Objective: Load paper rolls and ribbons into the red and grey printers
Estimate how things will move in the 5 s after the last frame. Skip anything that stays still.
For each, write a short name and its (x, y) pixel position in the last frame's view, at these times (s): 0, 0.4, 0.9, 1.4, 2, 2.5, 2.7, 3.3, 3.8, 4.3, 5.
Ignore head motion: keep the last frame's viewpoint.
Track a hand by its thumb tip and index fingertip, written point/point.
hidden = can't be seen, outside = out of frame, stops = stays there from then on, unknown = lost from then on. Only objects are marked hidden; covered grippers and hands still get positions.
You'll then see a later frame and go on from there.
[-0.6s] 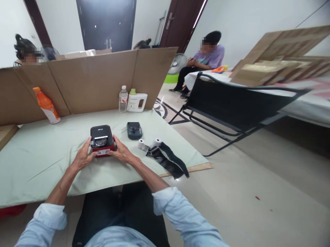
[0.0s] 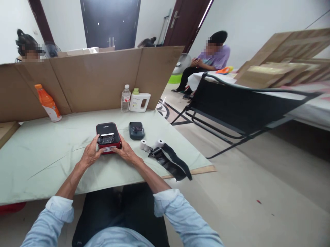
white roll with long black strip: hidden hidden hidden hidden (106, 135) (104, 127) (103, 123) (153, 122) (164, 139) (157, 139) (157, 143)
left hand: (104, 148)/(100, 134) (102, 148)/(101, 140) (103, 146)/(100, 140) (101, 146)/(100, 138) (105, 136)/(107, 133) (107, 133)/(107, 129) (110, 131)/(109, 129) (154, 122)/(157, 122) (163, 137)/(165, 140) (155, 136)/(157, 134) (147, 151)/(150, 151)
right hand: (110, 148)/(113, 132) (109, 150)/(116, 133) (109, 150)/(116, 133) (109, 150)/(114, 134) (111, 145)/(117, 130) (108, 125)/(110, 129) (106, 117)/(110, 121) (191, 130)/(192, 131) (186, 160)/(184, 162) (197, 162)/(193, 156) (160, 162)/(160, 159)

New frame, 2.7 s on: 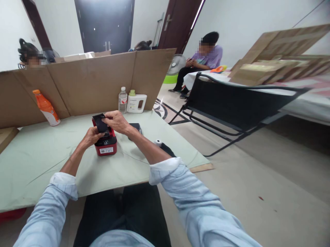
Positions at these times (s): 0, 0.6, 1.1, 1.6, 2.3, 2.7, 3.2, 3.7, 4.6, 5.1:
white roll with long black strip: (101, 126) (150, 123) (162, 139) (156, 140) (154, 144) stops
black ribbon roll: (154, 151) (154, 151) (154, 151) (154, 151) (154, 151) (157, 153) (164, 158) (107, 135) stops
left hand: (107, 134)/(107, 132) (150, 123)/(153, 122) (160, 137)/(163, 140) (152, 137)/(155, 135) (145, 152)/(148, 152) (152, 153)/(156, 149) (160, 154)/(161, 154) (98, 136)/(105, 130) (99, 136)/(103, 136) (99, 138)/(103, 139)
right hand: (103, 119)/(107, 124) (185, 129)/(186, 130) (184, 159)/(182, 161) (194, 160)/(190, 155) (159, 162)/(158, 159) (157, 162)/(157, 159) (168, 169)/(161, 162) (127, 144)/(118, 143) (112, 135)/(107, 136) (110, 133)/(106, 134)

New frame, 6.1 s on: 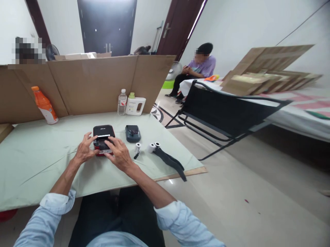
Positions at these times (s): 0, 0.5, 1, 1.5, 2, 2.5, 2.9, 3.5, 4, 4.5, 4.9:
red and black printer: (104, 139) (105, 140) (106, 139) (104, 140) (104, 140) (72, 143) stops
small grey printer: (133, 133) (133, 133) (133, 133) (133, 133) (133, 133) (133, 133) (133, 133) (133, 133) (133, 133) (128, 128) (108, 142)
left hand: (98, 150)/(97, 137) (100, 151)/(99, 137) (100, 152)/(100, 138) (102, 152)/(95, 134) (106, 153)/(93, 135) (76, 154)/(61, 139) (74, 154)/(64, 139) (102, 156)/(106, 155) (123, 139)/(123, 129) (127, 138)/(125, 128) (107, 151)/(103, 140)
right hand: (106, 152)/(103, 143) (111, 151)/(111, 134) (112, 151)/(112, 136) (108, 154)/(114, 137) (108, 154)/(113, 137) (79, 155)/(82, 138) (94, 158)/(92, 147) (107, 155)/(105, 153) (125, 139)/(121, 138) (129, 129)/(130, 129) (109, 148)/(112, 138)

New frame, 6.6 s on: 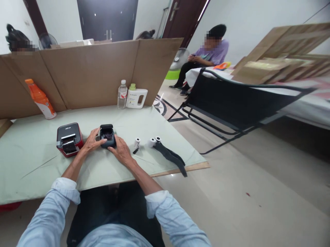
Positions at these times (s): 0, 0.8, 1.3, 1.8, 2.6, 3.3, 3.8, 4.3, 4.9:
small dark roll: (107, 135) (107, 133) (105, 131) (106, 128) (129, 133) (142, 137) (142, 141) stops
white roll with printed paper: (137, 143) (137, 143) (137, 143) (137, 143) (137, 143) (137, 143) (129, 140) (117, 149) (114, 145)
left hand: (106, 140)/(101, 127) (106, 133)/(106, 134) (106, 135)/(104, 136) (105, 128)/(107, 129) (126, 134)/(128, 133) (135, 138)/(140, 133) (129, 138)/(126, 135) (115, 153)/(116, 148) (110, 147)/(109, 147)
right hand: (109, 147)/(112, 133) (110, 145)/(112, 134) (107, 133)/(104, 129) (108, 131)/(105, 127) (135, 134)/(132, 138) (144, 150)/(142, 151) (134, 151)/(134, 140) (118, 147)/(115, 150) (116, 139)/(115, 139)

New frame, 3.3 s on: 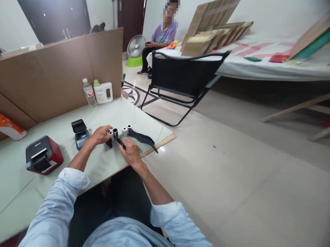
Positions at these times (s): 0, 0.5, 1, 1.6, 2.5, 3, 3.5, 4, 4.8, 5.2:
white roll with printed paper: (110, 134) (103, 141) (92, 154) (88, 151) (89, 156) (81, 138) (82, 140) (90, 162) (91, 198) (89, 202)
left hand: (110, 137)/(114, 130) (101, 140)/(99, 137) (92, 158)/(93, 152) (85, 155)/(85, 154) (84, 159)/(85, 158) (80, 141)/(82, 137) (79, 145)/(79, 142) (81, 164)/(87, 161) (79, 206)/(93, 172) (74, 218)/(93, 170)
right hand: (120, 145)/(119, 146) (110, 149)/(107, 139) (93, 152)/(91, 155) (88, 145)/(89, 145) (87, 151)/(91, 151) (86, 138)/(83, 140) (82, 147)/(81, 139) (87, 168)/(91, 163) (88, 205)/(88, 198) (86, 212)/(86, 198)

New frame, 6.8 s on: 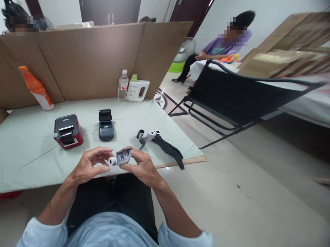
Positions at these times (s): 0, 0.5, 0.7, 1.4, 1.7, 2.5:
white roll with printed paper: (120, 158) (109, 137) (105, 126) (105, 123) stops
left hand: (112, 171)/(115, 153) (105, 141)/(108, 141) (102, 129)/(106, 127) (103, 125)/(106, 123) stops
right hand: (117, 165)/(118, 161) (110, 140)/(111, 140) (107, 129)/(105, 129) (109, 121)/(106, 122) (108, 120)/(105, 121) (111, 121)/(109, 118)

